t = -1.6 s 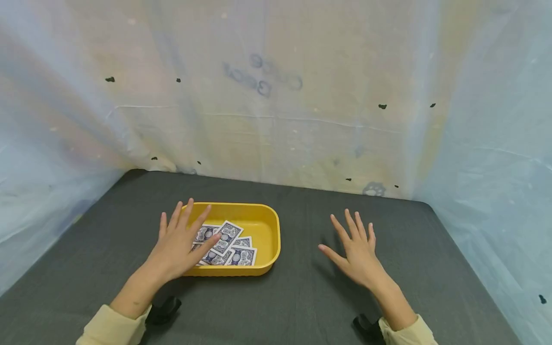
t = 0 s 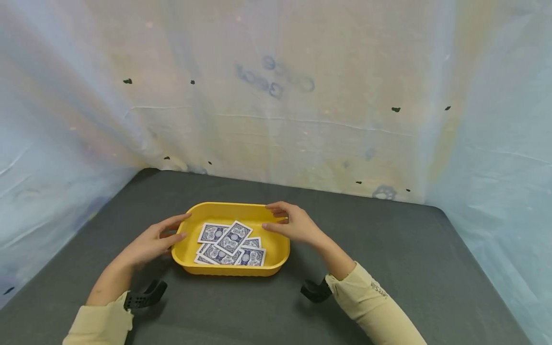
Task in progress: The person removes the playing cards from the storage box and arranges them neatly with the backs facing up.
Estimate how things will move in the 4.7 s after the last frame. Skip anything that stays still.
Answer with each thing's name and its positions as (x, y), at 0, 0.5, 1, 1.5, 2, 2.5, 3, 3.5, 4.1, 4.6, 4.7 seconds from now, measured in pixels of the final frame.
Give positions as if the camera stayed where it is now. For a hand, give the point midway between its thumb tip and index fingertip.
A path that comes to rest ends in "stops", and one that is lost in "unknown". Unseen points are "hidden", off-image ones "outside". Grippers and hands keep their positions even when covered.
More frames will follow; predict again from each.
blue-backed playing card: (234, 238) (234, 238) (234, 238) (233, 238) (233, 239) (243, 226) (261, 215) (276, 206) (295, 200) (305, 202) (306, 202)
right hand: (260, 218) (243, 218) (234, 231) (234, 239) (236, 236) (247, 218) (266, 204) (278, 198) (298, 193) (308, 196) (309, 197)

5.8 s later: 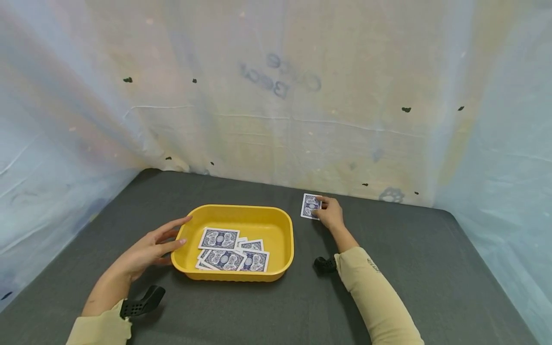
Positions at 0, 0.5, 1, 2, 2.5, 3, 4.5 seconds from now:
blue-backed playing card: (224, 260) (224, 260) (224, 260) (224, 260) (224, 260) (224, 260) (248, 242)
right hand: (311, 205) (314, 204) (305, 199) (266, 201) (252, 220) (244, 239) (245, 243)

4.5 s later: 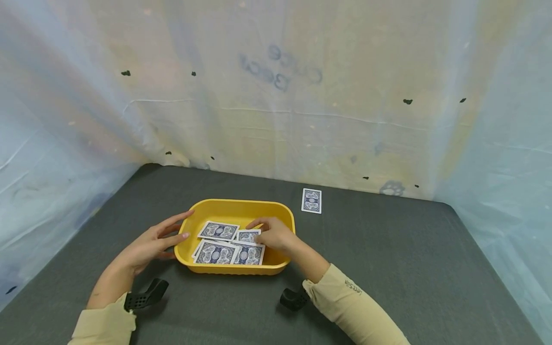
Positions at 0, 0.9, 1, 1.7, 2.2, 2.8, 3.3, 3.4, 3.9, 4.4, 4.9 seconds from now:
blue-backed playing card: (250, 237) (265, 214) (268, 211) (291, 203) (316, 201) (332, 202) (338, 201) stops
right hand: (247, 237) (267, 202) (271, 200) (294, 192) (318, 188) (334, 192) (339, 193) (339, 193) (340, 197) stops

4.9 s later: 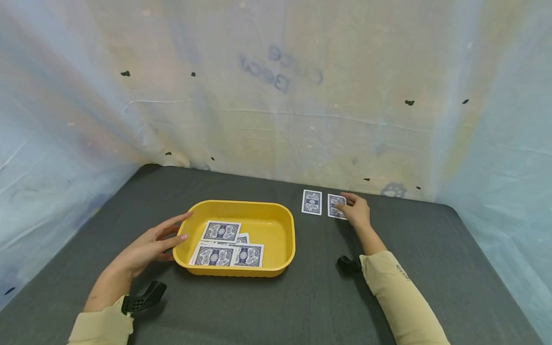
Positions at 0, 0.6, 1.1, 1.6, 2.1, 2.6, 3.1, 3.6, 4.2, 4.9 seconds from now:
blue-backed playing card: (247, 256) (247, 256) (247, 256) (247, 256) (247, 256) (247, 256) (247, 256) (247, 256) (250, 248) (259, 223)
right hand: (337, 199) (319, 197) (297, 197) (275, 202) (255, 214) (241, 232) (241, 250) (243, 255) (247, 242) (260, 214)

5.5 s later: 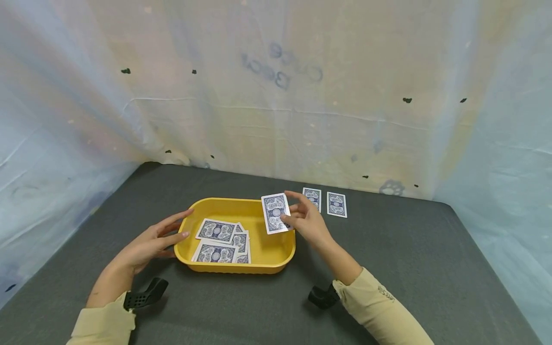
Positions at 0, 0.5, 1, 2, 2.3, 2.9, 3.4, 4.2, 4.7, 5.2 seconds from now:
blue-backed playing card: (277, 213) (297, 208) (323, 202) (349, 204) (356, 205) (363, 205) (362, 207) stops
right hand: (278, 205) (300, 201) (327, 197) (356, 199) (361, 200) (368, 201) (366, 205) (362, 210) (351, 201) (328, 200)

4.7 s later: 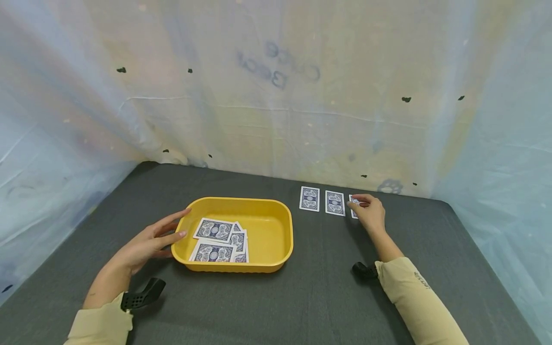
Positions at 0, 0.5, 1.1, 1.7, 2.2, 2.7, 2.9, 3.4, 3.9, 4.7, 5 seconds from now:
blue-backed playing card: (213, 252) (213, 252) (213, 252) (213, 252) (213, 252) (213, 252) (213, 252) (213, 252) (216, 253) (237, 234) (248, 221)
right hand: (349, 200) (325, 198) (295, 197) (265, 197) (240, 211) (221, 233) (216, 241) (214, 253) (218, 254) (237, 227) (249, 213)

